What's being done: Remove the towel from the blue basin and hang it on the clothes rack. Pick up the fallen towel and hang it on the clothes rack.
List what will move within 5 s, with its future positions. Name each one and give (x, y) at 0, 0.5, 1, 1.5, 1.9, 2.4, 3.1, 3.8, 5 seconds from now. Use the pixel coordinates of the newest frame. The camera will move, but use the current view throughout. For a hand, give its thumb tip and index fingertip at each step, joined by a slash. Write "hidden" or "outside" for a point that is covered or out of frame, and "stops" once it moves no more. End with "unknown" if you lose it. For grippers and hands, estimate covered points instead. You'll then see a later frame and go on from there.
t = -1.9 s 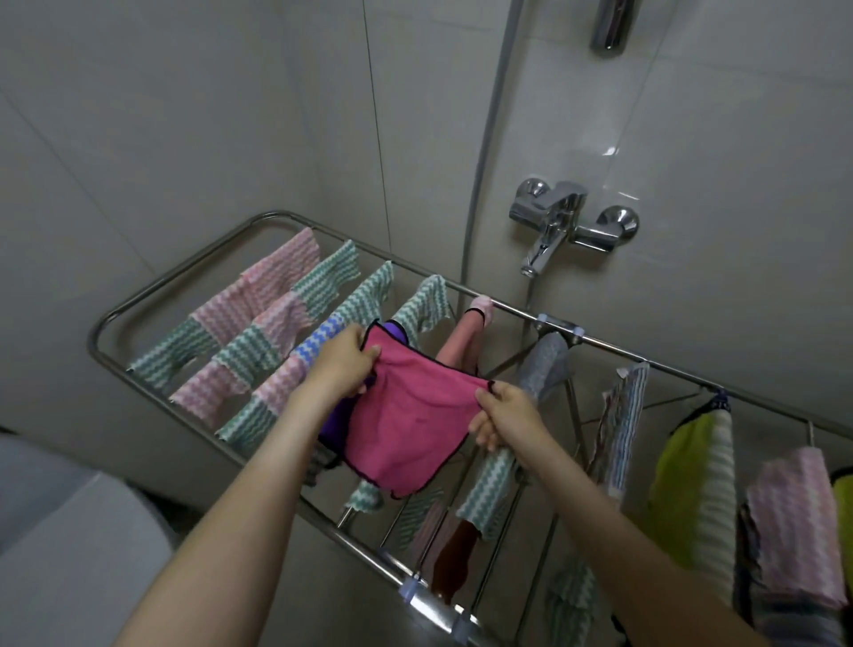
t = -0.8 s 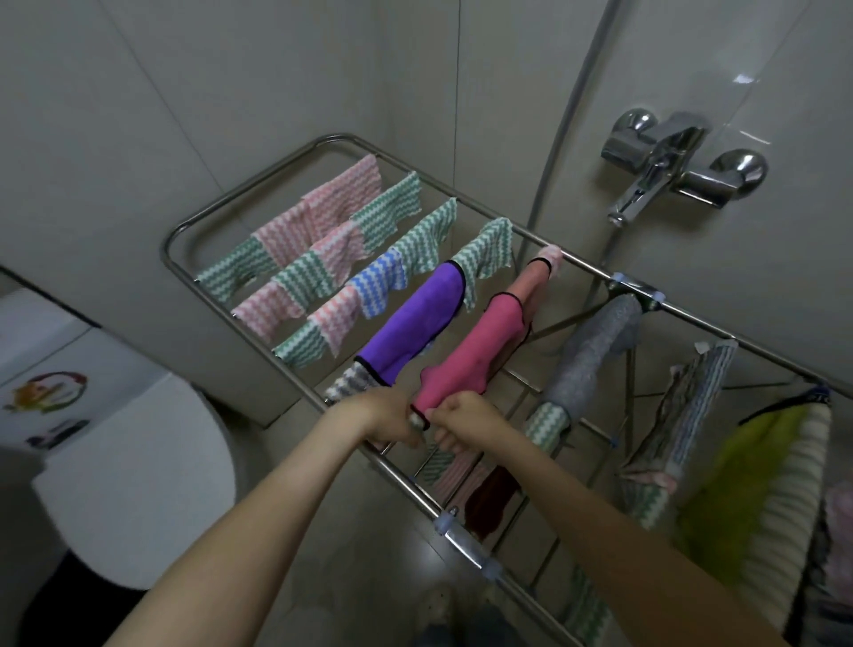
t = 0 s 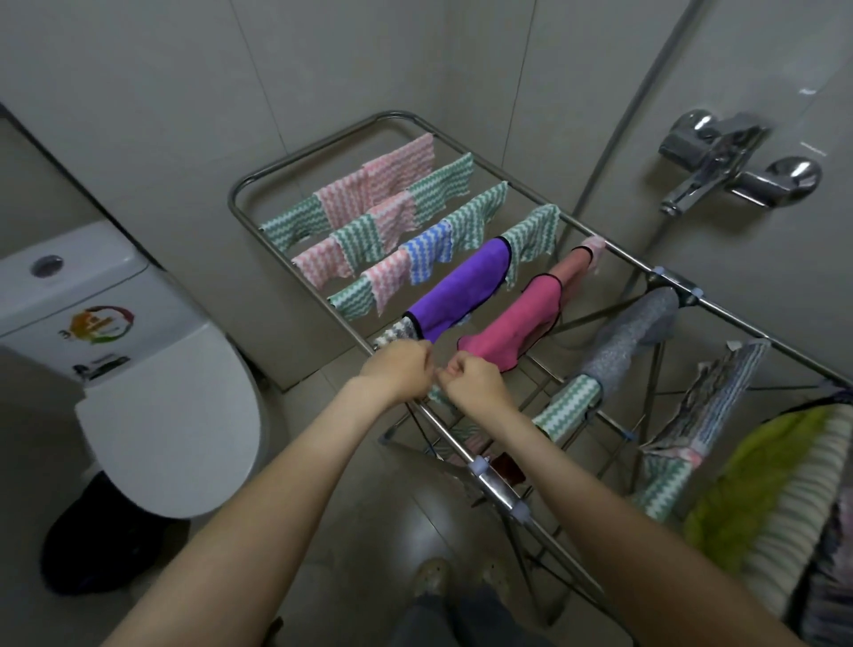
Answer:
pink and white zigzag towel: (469, 458) (469, 458) (469, 458) (469, 458) (469, 458) (473, 470) (391, 484) (292, 506) (515, 329)
left hand: (428, 359)/(427, 361) (299, 431)/(306, 430) (327, 466)/(330, 465) (360, 459)/(363, 462) (394, 460)/(396, 466) (408, 462)/(408, 465) (386, 474)/(387, 473) (292, 488)/(296, 492) (476, 267)/(458, 285)
right hand: (440, 372)/(452, 383) (315, 436)/(317, 436) (337, 464)/(339, 462) (376, 459)/(376, 460) (423, 462)/(422, 463) (442, 472)/(445, 462) (389, 475)/(391, 467) (302, 484)/(300, 485) (598, 280)/(585, 282)

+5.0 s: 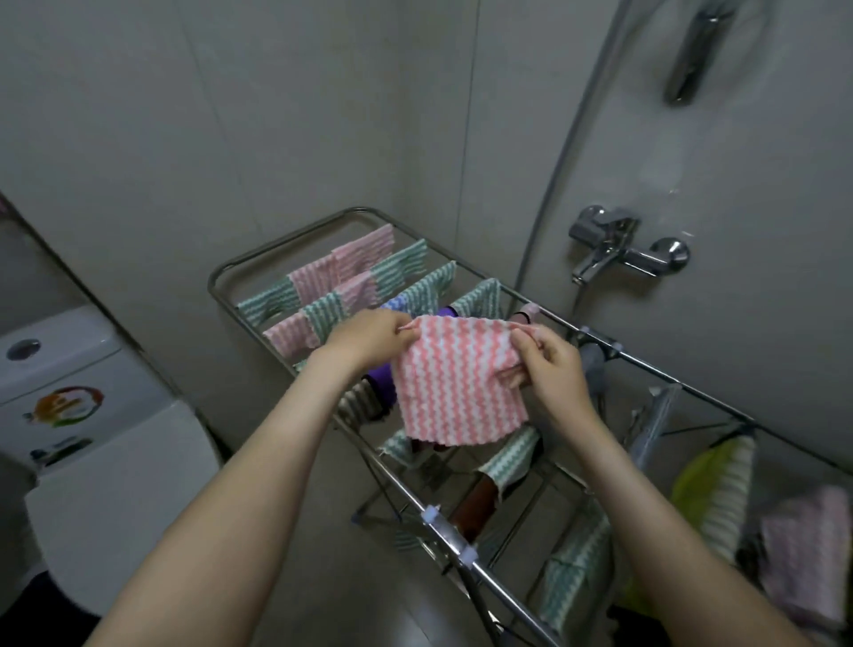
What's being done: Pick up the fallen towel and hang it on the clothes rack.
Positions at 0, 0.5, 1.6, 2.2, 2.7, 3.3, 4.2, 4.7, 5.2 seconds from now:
green and white zigzag towel: (417, 521) (417, 521) (417, 521) (417, 521) (417, 521) (417, 521) (262, 561) (293, 427) (445, 394)
left hand: (420, 328)/(406, 343) (393, 361)/(413, 362) (388, 394)/(386, 408) (269, 511)/(277, 535) (328, 548)/(334, 553) (354, 565)/(356, 567) (262, 540)/(257, 551) (296, 445)/(279, 425) (429, 345)/(433, 354)
right hand: (515, 333)/(502, 335) (484, 388)/(474, 404) (399, 410)/(402, 420) (291, 520)/(295, 532) (343, 546)/(345, 554) (399, 554)/(396, 551) (253, 540)/(266, 538) (316, 414)/(291, 393) (506, 338)/(496, 341)

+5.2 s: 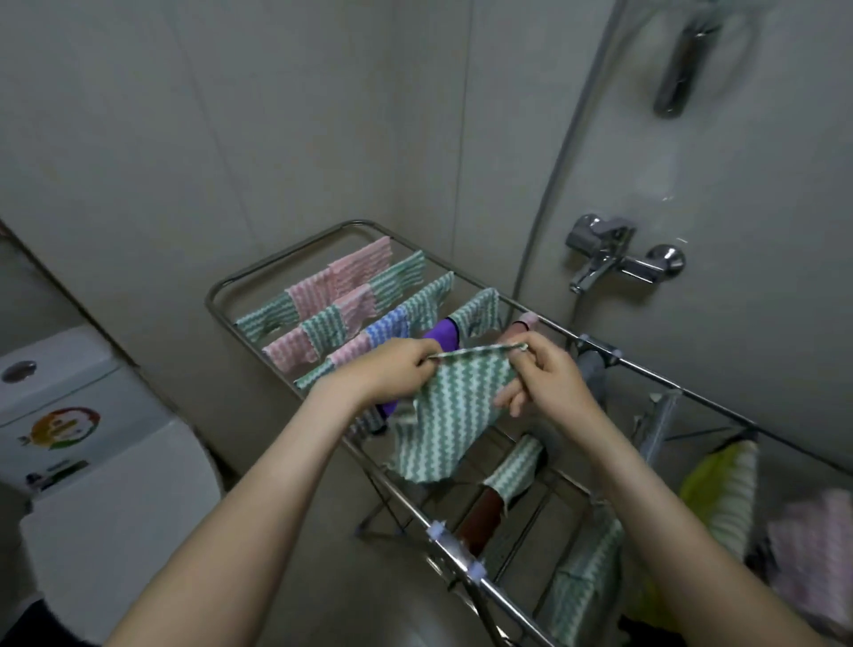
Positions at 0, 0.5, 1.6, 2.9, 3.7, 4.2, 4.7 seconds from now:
green and white zigzag towel: (450, 407) (581, 358) (544, 435) (547, 427) (563, 410) stops
left hand: (433, 358)/(437, 366) (550, 327)/(558, 327) (527, 405)/(524, 420) (568, 405)/(559, 403) (317, 476)/(324, 467) (278, 578)/(288, 583) (358, 582)/(365, 590)
right hand: (510, 349)/(500, 353) (624, 377)/(606, 362) (575, 430)/(581, 434) (581, 423)/(610, 435) (345, 471)/(342, 457) (300, 578)/(297, 568) (384, 565)/(382, 560)

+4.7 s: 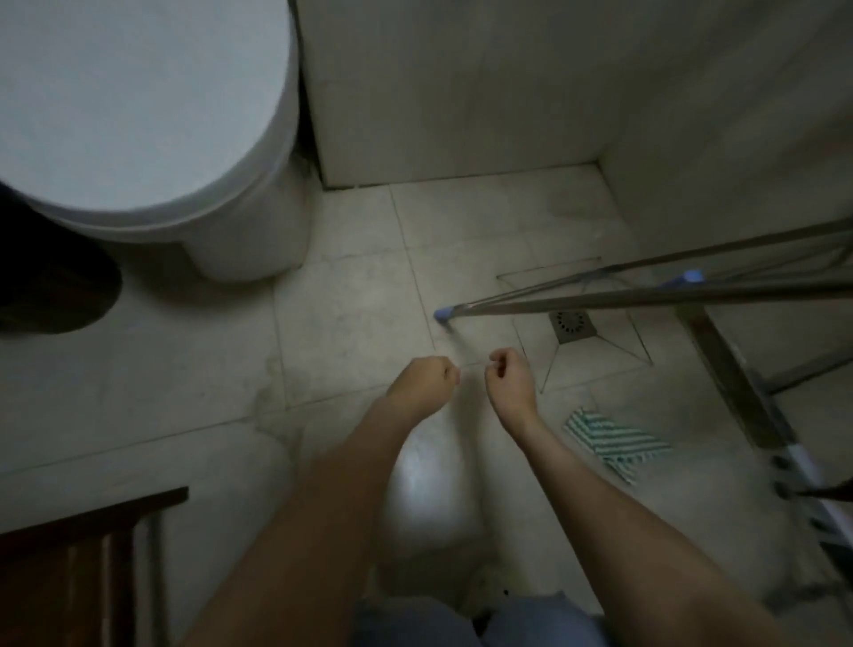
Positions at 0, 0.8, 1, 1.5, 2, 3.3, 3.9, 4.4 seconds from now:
green and white zigzag towel: (616, 440) (617, 436) (617, 438) (500, 399) (422, 395) hidden hidden hidden
left hand: (452, 366)/(453, 384) (507, 391)/(502, 396) (497, 386)/(495, 391) (473, 375)/(484, 352) (439, 361)/(411, 351) unknown
right hand: (494, 369)/(491, 361) (557, 429)/(576, 416) (557, 435)/(566, 432) (510, 387)/(509, 383) (454, 367)/(439, 357) unknown

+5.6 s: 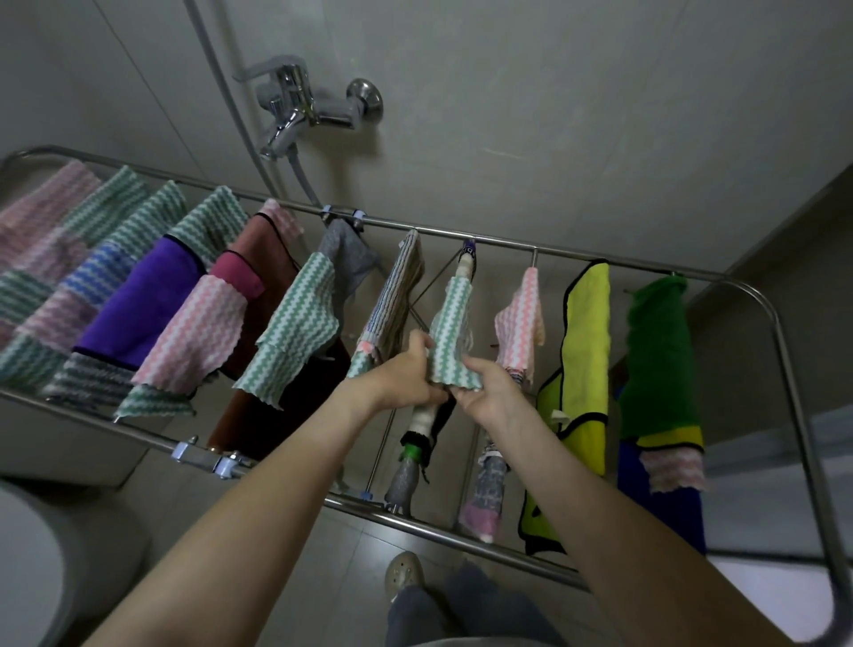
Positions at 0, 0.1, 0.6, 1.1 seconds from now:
left hand: (449, 394)/(430, 353) (447, 384)/(430, 360) (448, 373)/(434, 361) (440, 349)/(423, 362)
right hand: (454, 360)/(446, 354) (453, 357)/(445, 354) (459, 383)/(477, 349) (439, 320)/(433, 320)

